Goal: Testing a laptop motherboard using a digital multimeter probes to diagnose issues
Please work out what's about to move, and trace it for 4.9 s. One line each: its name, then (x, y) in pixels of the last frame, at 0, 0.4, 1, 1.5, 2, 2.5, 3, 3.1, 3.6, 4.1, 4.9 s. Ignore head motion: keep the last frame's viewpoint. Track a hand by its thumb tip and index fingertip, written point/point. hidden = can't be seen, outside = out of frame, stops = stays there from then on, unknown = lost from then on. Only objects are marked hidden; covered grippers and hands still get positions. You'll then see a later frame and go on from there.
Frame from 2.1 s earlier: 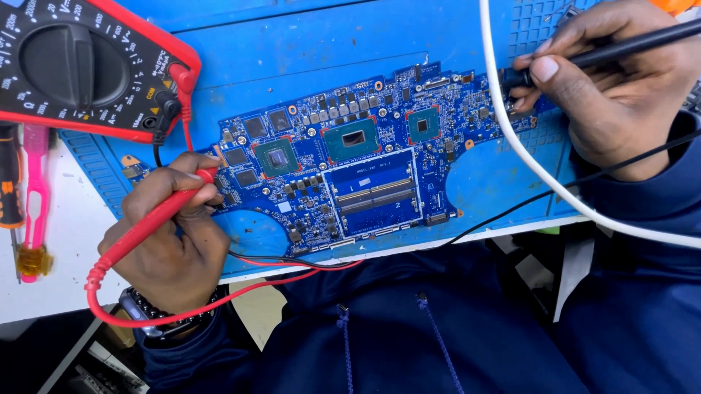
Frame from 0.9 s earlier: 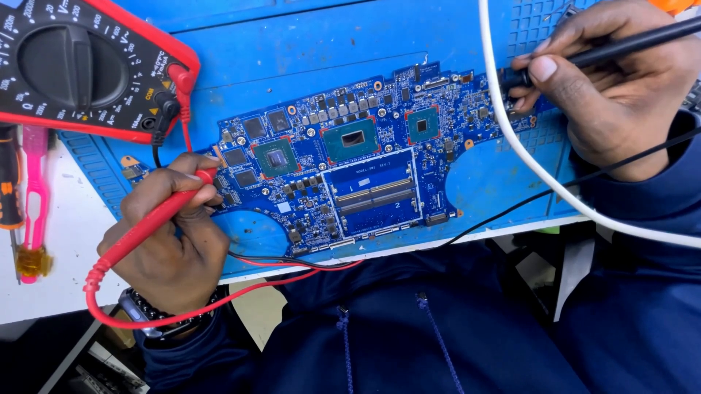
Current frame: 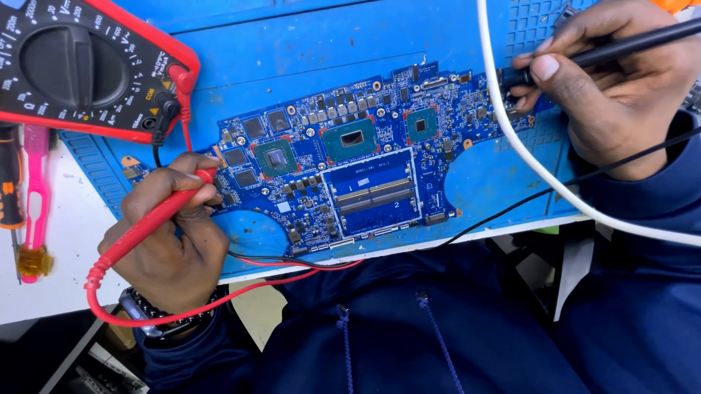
right hand: (534, 51)/(555, 42) (540, 46)/(558, 41) (536, 50)/(559, 41) (537, 48)/(558, 40) (531, 52)/(554, 43) (536, 49)/(559, 44) (535, 49)/(559, 43) (535, 48)/(557, 43) (535, 55)/(555, 44) (549, 48)/(572, 42) (546, 55)/(568, 47)

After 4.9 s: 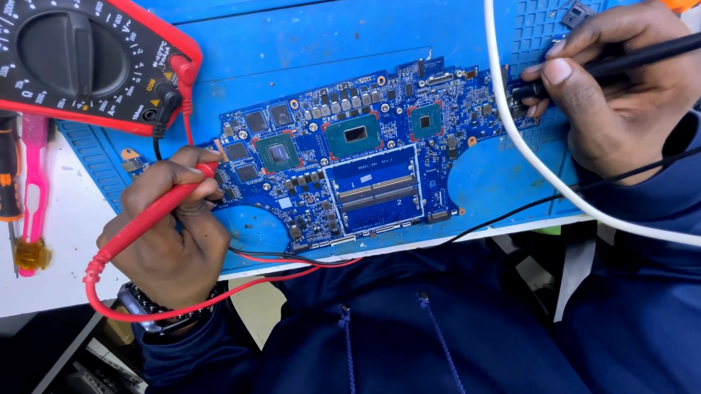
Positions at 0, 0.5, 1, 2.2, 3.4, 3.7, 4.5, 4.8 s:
black multimeter probe: (613, 66) (613, 68) (609, 106) (607, 107) (617, 99) stops
right hand: (551, 53)/(573, 46) (550, 56)/(571, 49) (543, 92)/(561, 74) (538, 96)/(555, 76) (537, 90)/(561, 67) stops

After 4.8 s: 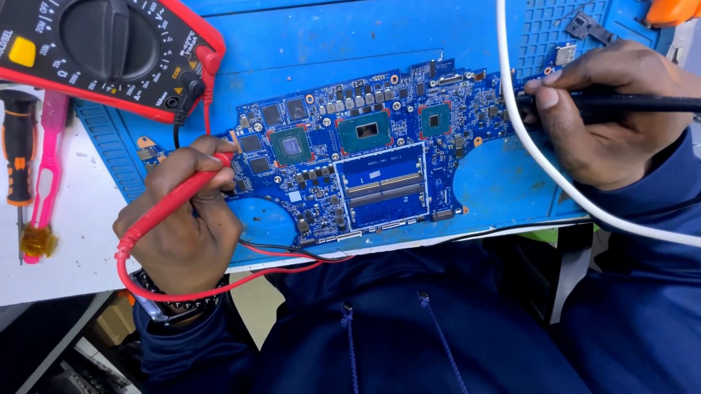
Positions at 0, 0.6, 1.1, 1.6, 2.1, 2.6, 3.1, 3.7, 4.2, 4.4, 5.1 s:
black multimeter probe: (613, 103) (613, 104) (613, 105) (614, 103) (665, 83) (632, 110) (617, 115) (560, 162) (545, 160) (542, 158) (538, 159)
red multimeter probe: (176, 197) (178, 197) (177, 197) (177, 198) (170, 204) (161, 195) (162, 198) (165, 199) (168, 191) (172, 192) (176, 193)
left hand: (201, 161)/(216, 165) (200, 162)/(217, 168) (196, 161)/(216, 168) (202, 161)/(217, 167) (192, 167)/(207, 169) (187, 167)/(209, 169) (197, 163)/(207, 168) stops
right hand: (540, 94)/(564, 74) (537, 100)/(558, 73) (538, 96)/(559, 76) (546, 93)/(566, 73) (624, 110)/(665, 72) (559, 106)/(585, 94) (552, 115)/(577, 104) (529, 193)/(516, 162) (480, 164)/(500, 158) (482, 159)/(508, 155) (477, 158)/(502, 157)

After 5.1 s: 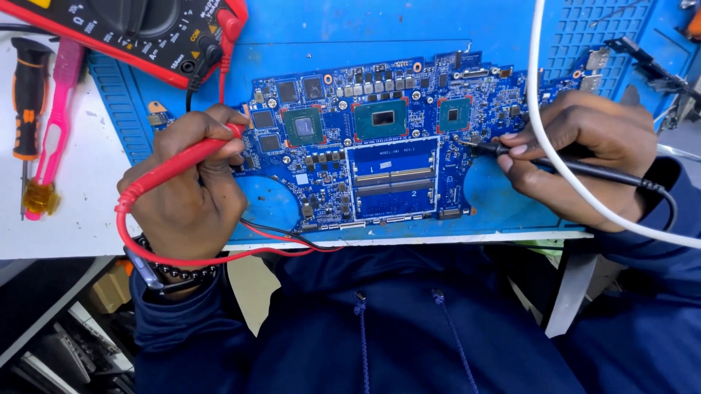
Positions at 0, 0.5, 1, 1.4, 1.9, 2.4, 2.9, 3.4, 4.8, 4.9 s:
black multimeter probe: (562, 163) (563, 191) (596, 171) (575, 157) (576, 157) (576, 158) (658, 157) (569, 164) (567, 161) (568, 157)
red multimeter probe: (183, 160) (152, 176) (190, 141) (187, 154) (189, 150) stops
left hand: (210, 131)/(226, 136) (197, 86)/(207, 76) (215, 128)/(233, 122) (219, 142)/(232, 141) (221, 138)/(233, 138) (221, 139)/(234, 138) (217, 135)/(229, 129) (221, 134)/(233, 136) stops
right hand: (497, 157)/(524, 158) (542, 171)/(553, 167) (522, 176)/(533, 165) (507, 142)/(527, 147) (508, 142)/(532, 148) (505, 143)/(527, 147) (636, 176)/(641, 155) (500, 150)/(519, 152) (502, 146)/(523, 144) (502, 143)/(525, 143)

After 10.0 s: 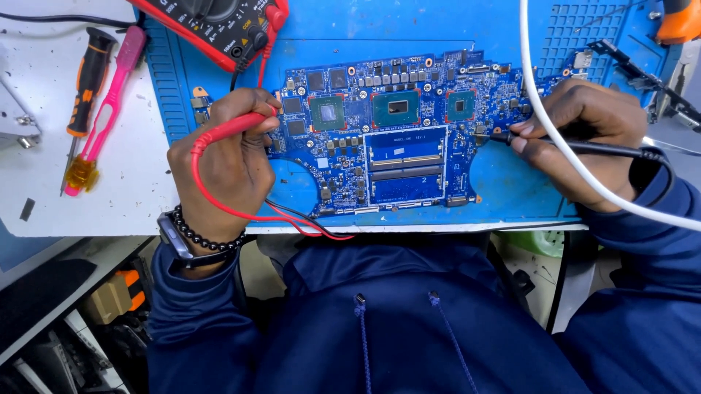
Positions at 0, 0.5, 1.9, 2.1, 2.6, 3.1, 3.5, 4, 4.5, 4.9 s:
black multimeter probe: (566, 144) (566, 143) (600, 113) (594, 110) (646, 98) (632, 86) (653, 68) (649, 75) (615, 91) (625, 106)
right hand: (510, 132)/(531, 135) (510, 132)/(532, 134) (551, 119)/(564, 113) (574, 118)/(587, 78) (680, 103)/(634, 93) (594, 92)/(623, 80) (656, 56)/(656, 48) (617, 62)/(638, 58) (556, 91)/(568, 79) (559, 95)/(577, 93)

